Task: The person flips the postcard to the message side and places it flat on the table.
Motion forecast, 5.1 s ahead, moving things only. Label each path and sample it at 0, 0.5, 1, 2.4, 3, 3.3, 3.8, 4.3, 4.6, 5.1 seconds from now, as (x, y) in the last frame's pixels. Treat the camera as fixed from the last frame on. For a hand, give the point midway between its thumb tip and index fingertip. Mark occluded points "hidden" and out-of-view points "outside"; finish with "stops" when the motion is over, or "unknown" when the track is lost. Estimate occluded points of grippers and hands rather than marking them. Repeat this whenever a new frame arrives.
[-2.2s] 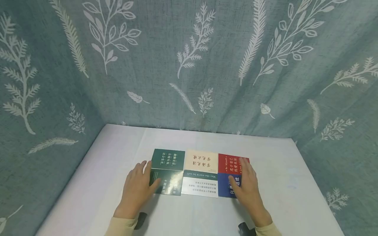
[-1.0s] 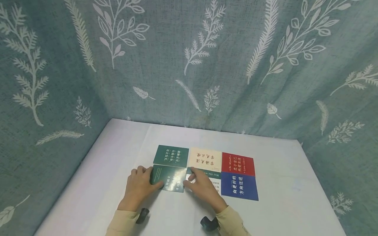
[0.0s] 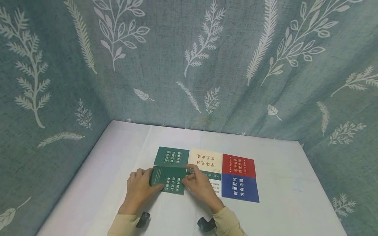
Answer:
right hand: (180, 172) (179, 176) (182, 175) (186, 177) (182, 181) (180, 181) stops

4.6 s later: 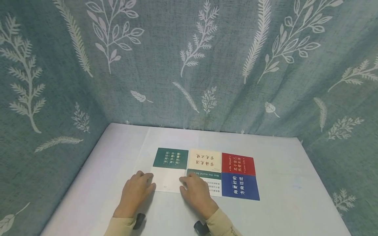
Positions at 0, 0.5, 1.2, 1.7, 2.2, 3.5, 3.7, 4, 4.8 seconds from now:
left hand: (148, 179) (149, 178) (152, 173) (168, 173) (183, 178) (187, 179) (187, 178) (186, 175) (183, 172)
right hand: (177, 182) (177, 180) (191, 173) (210, 175) (213, 179) (209, 181) stops

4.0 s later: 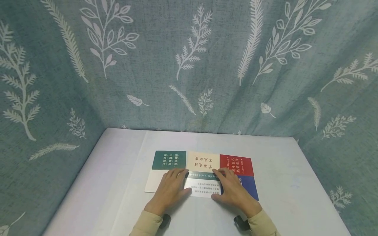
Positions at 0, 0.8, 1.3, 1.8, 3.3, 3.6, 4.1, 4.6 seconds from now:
right hand: (207, 182) (207, 182) (208, 182) (220, 178) stops

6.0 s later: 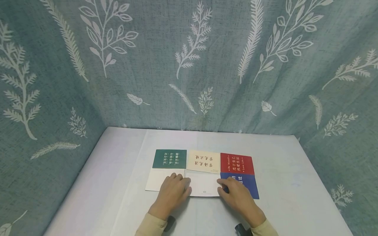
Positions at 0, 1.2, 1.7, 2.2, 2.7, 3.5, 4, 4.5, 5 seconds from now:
left hand: (184, 184) (184, 182) (184, 182) (193, 178) (207, 176) (222, 183) stops
right hand: (213, 186) (212, 184) (215, 180) (232, 177) (246, 182) (246, 183) (245, 183) stops

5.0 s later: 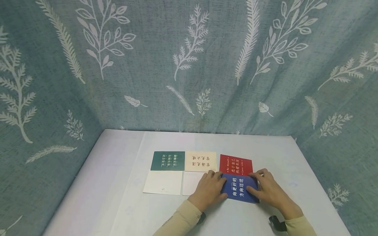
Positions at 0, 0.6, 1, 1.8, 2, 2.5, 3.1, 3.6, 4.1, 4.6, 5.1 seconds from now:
left hand: (221, 185) (221, 186) (221, 186) (216, 174) (210, 168) (213, 173) (215, 178) (215, 178) (214, 178) (215, 178) (218, 180)
right hand: (242, 181) (248, 180) (251, 183) (253, 184) (254, 182) (249, 181) (248, 182) (248, 181) (248, 182) (250, 180) (251, 181)

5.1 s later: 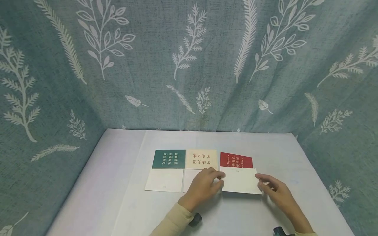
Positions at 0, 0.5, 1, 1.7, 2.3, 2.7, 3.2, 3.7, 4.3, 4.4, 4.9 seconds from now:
blue postcard with white back: (240, 180) (240, 189) (240, 186) (238, 182) stops
left hand: (218, 177) (219, 186) (220, 183) (219, 179) (218, 180) (218, 179) (219, 178) (219, 176) (214, 164) stops
right hand: (250, 178) (248, 188) (248, 186) (247, 182) (246, 182) (248, 179) (249, 167) (242, 161) (240, 161) stops

